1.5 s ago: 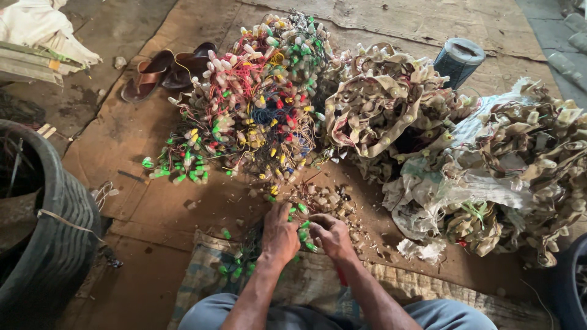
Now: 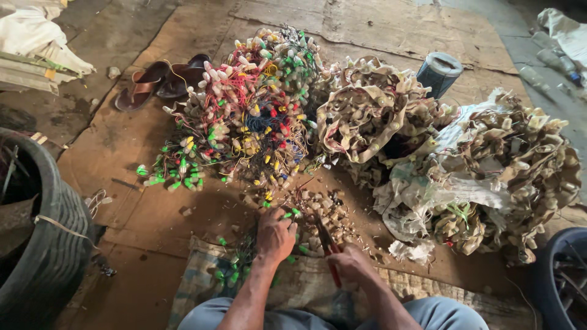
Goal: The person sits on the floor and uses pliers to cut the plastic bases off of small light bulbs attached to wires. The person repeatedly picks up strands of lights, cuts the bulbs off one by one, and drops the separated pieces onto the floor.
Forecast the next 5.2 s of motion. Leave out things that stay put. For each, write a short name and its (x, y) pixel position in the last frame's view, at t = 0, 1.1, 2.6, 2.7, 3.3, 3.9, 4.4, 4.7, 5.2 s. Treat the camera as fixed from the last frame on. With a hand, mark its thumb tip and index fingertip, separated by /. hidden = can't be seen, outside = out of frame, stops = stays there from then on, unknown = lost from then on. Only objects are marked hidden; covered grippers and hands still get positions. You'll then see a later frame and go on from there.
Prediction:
red-handled pliers: (327, 246) (311, 245) (323, 237) (324, 238) (331, 251) stops
left hand: (296, 225)/(291, 223) (286, 222)/(281, 220) (287, 218)/(282, 219) (282, 215)/(278, 215) (275, 211)/(272, 212) (304, 233)/(304, 220) (297, 228)/(306, 217) stops
right hand: (329, 258)/(328, 256) (315, 264)/(320, 265) (321, 254)/(328, 255) (321, 254)/(328, 254) (289, 244)/(292, 229) (312, 218)/(309, 231) (313, 225)/(310, 219) (315, 226)/(312, 216) (314, 226)/(311, 221)

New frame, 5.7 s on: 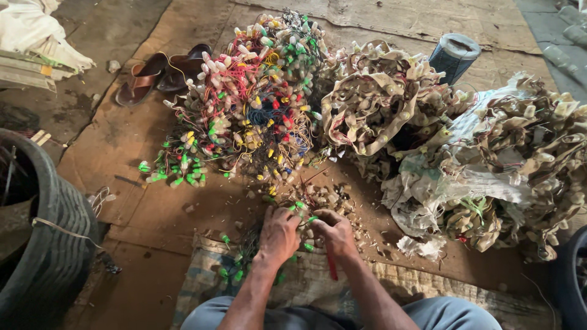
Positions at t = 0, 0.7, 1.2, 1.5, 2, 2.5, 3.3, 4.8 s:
red-handled pliers: (330, 258) (330, 258) (330, 258) (330, 258) (336, 250) (337, 243) (316, 244) (340, 246)
left hand: (298, 235)/(301, 215) (300, 233)/(305, 220) (307, 231)/(306, 222) (305, 228)/(303, 224) (301, 224)/(298, 223) (297, 222)/(293, 223) (300, 223)/(296, 221) (310, 250)/(307, 245)
right hand: (313, 222)/(311, 215) (310, 225)/(307, 221) (315, 225)/(312, 220) (314, 223)/(314, 214) (329, 255)/(338, 253) (335, 262)/(334, 261) (322, 271)/(327, 264) (338, 252)/(345, 256)

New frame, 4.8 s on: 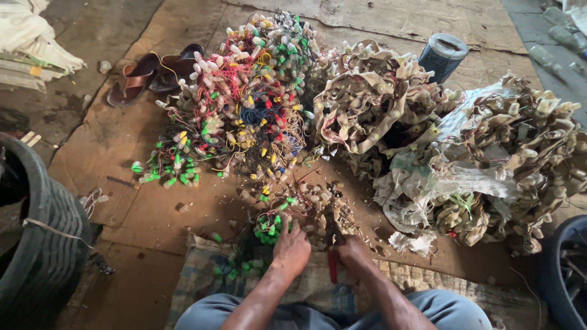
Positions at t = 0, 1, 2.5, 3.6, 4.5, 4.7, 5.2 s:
red-handled pliers: (333, 243) (335, 254) (335, 254) (324, 232) (313, 237) stops
left hand: (304, 247)/(300, 243) (304, 237)/(309, 231) (306, 234)/(305, 213) (293, 212)/(295, 212) (290, 217)/(287, 218) (287, 213)/(289, 218) (287, 210)/(290, 221)
right hand: (331, 248)/(338, 253) (323, 235)/(317, 224) (327, 223)/(322, 219) (332, 259)/(324, 246) (326, 262)/(320, 253) (333, 265)/(323, 254) (327, 267)/(322, 257)

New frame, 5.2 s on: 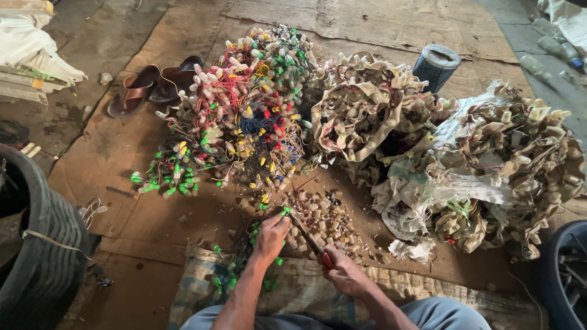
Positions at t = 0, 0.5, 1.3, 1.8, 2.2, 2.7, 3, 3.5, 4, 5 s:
red-handled pliers: (314, 244) (314, 245) (332, 238) (326, 250) (330, 269) stops
strand of green lights with dark wire: (249, 249) (250, 249) (253, 250) (251, 245) (264, 262) (255, 265) (258, 260) stops
left hand: (287, 218)/(290, 229) (289, 224)/(290, 232) (292, 229)/(295, 217) (289, 213)/(288, 211) (297, 240)/(297, 239) (291, 248)/(287, 238) (299, 248)/(301, 238) (299, 248)/(301, 237) (299, 248)/(302, 236) (305, 254)/(305, 229)
right hand: (328, 275)/(322, 265) (333, 272)/(321, 264) (330, 249)/(330, 250) (330, 254)/(336, 254) (316, 244)/(315, 238) (318, 243)/(321, 231) (310, 236)/(306, 237) (317, 245)/(311, 235) (319, 240)/(318, 226) (315, 244)/(310, 238)

